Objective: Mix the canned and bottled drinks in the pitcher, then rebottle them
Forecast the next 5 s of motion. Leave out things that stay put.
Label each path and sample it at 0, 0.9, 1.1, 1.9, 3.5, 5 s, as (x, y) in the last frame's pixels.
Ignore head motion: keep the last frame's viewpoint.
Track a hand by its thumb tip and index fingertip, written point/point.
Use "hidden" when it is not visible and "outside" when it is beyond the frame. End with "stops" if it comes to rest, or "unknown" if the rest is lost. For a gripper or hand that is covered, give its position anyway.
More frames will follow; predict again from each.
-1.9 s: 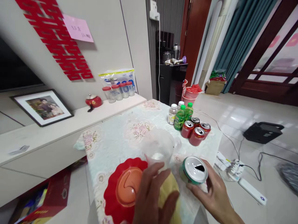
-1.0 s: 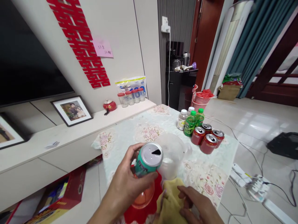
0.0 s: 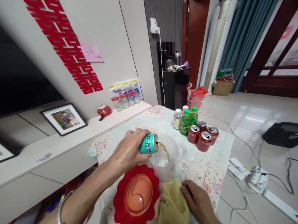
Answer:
teal drink can: (148, 144) (149, 143) (150, 143) (154, 143) (149, 135) (102, 163)
left hand: (145, 152)/(151, 138) (144, 149)/(151, 137) (144, 149)/(152, 138) (143, 144)/(155, 138) (152, 144)/(150, 124) (110, 162)/(101, 157)
right hand: (182, 187)/(181, 189) (182, 187)/(181, 189) (182, 187)/(182, 190) (182, 187)/(182, 190) (191, 178)/(192, 177) unknown

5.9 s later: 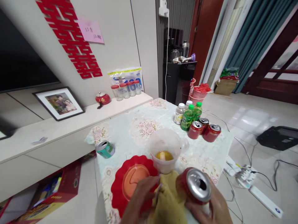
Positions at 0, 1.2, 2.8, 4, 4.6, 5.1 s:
red can with yellow lettering: (193, 185) (156, 141) (157, 137) (160, 134) (162, 139) (107, 150)
left hand: (154, 208)/(154, 182) (143, 147)/(157, 130) (143, 138)/(157, 130) (149, 131)/(159, 129) (155, 137)/(165, 132) (113, 159)/(102, 142)
right hand: (188, 197)/(191, 178) (210, 140)/(216, 138) (205, 136)/(214, 132) (205, 136)/(213, 133) (205, 136)/(212, 134) (203, 135)/(213, 133)

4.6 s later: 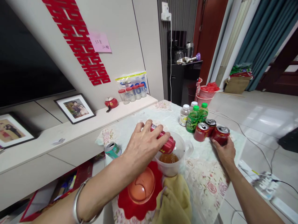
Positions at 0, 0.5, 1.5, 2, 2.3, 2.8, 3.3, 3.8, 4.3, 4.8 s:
red can with yellow lettering: (164, 141) (112, 151) (115, 166) stops
red can with yellow lettering: (221, 136) (221, 136) (217, 146) (203, 192) (173, 220) (149, 205) (141, 142) (152, 138) (152, 140) (154, 137)
left hand: (157, 139)/(167, 134) (118, 159)/(108, 143) (113, 172)/(97, 170) (163, 211)/(163, 188) outside/(170, 193) outside/(154, 180) (142, 154)/(140, 133) (146, 144)/(153, 127) (144, 146)/(151, 135) (143, 142)/(152, 133)
right hand: (212, 138)/(221, 136) (210, 137)/(221, 135) (209, 149)/(218, 150) (199, 210)/(197, 178) unknown

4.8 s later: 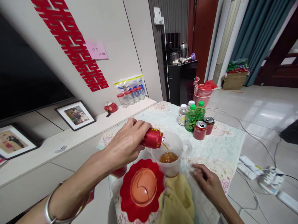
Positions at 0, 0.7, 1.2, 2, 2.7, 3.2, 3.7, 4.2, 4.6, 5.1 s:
red can with yellow lettering: (152, 138) (156, 137) (162, 141) (138, 133) (126, 150) (131, 154) (128, 155) (127, 158) (129, 157) (131, 161)
red can with yellow lettering: (200, 130) (200, 130) (200, 130) (200, 130) (200, 130) (200, 130) (200, 130) (199, 132) (199, 131) (207, 165)
left hand: (141, 144)/(149, 135) (139, 138)/(153, 133) (152, 141)/(161, 137) (139, 144)/(140, 125) (130, 156)/(126, 143) (129, 159)/(129, 149) (124, 164)/(126, 150) (123, 163)/(127, 142) (124, 167)/(129, 146) (157, 192)/(160, 170)
right hand: (194, 171)/(192, 168) (194, 171)/(192, 168) (194, 171)/(192, 168) (194, 173)/(193, 168) (198, 167)/(199, 162) (201, 136)/(210, 130) (195, 132)/(203, 131) (195, 135)/(202, 133) (193, 134)/(200, 132) (200, 172)/(204, 159)

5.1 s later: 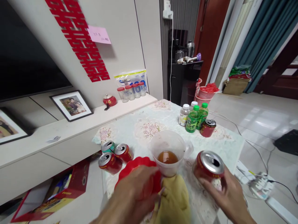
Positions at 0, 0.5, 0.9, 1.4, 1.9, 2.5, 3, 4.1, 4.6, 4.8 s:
red can with yellow lettering: (208, 168) (163, 200) (140, 152) (150, 141) (149, 139) (150, 139) (151, 139) (159, 140) (162, 139) (163, 139)
left hand: (156, 193)/(160, 170) outside/(166, 179) (141, 166)/(141, 140) (142, 151)/(152, 133) (140, 150)/(150, 133) (140, 147)/(152, 132) (142, 147)/(152, 132) (145, 141)/(155, 132) (147, 137)/(158, 131) (147, 141)/(158, 132)
right hand: (201, 175)/(205, 162) (161, 222)/(159, 181) (190, 176)/(189, 167) (190, 177)/(189, 168) stops

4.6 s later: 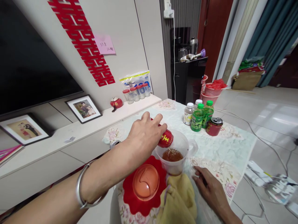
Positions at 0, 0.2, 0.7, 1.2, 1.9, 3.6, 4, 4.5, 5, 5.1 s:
red can with yellow lettering: (164, 138) (166, 137) (167, 138) (167, 141) hidden (124, 141) stops
red can with black rim: (214, 126) (214, 126) (214, 126) (214, 126) (214, 126) (214, 140) (205, 204) (163, 213) (140, 157) (143, 151)
left hand: (151, 136)/(161, 130) (151, 140)/(161, 131) (159, 136)/(165, 131) (156, 140)/(167, 134) unknown
right hand: (196, 176)/(194, 169) (196, 176)/(194, 169) (196, 176)/(194, 169) (196, 176)/(194, 169) (195, 177)/(194, 170) (210, 141)/(223, 125) outside/(203, 161) outside/(165, 172) (196, 175)/(193, 166) (196, 173)/(194, 165)

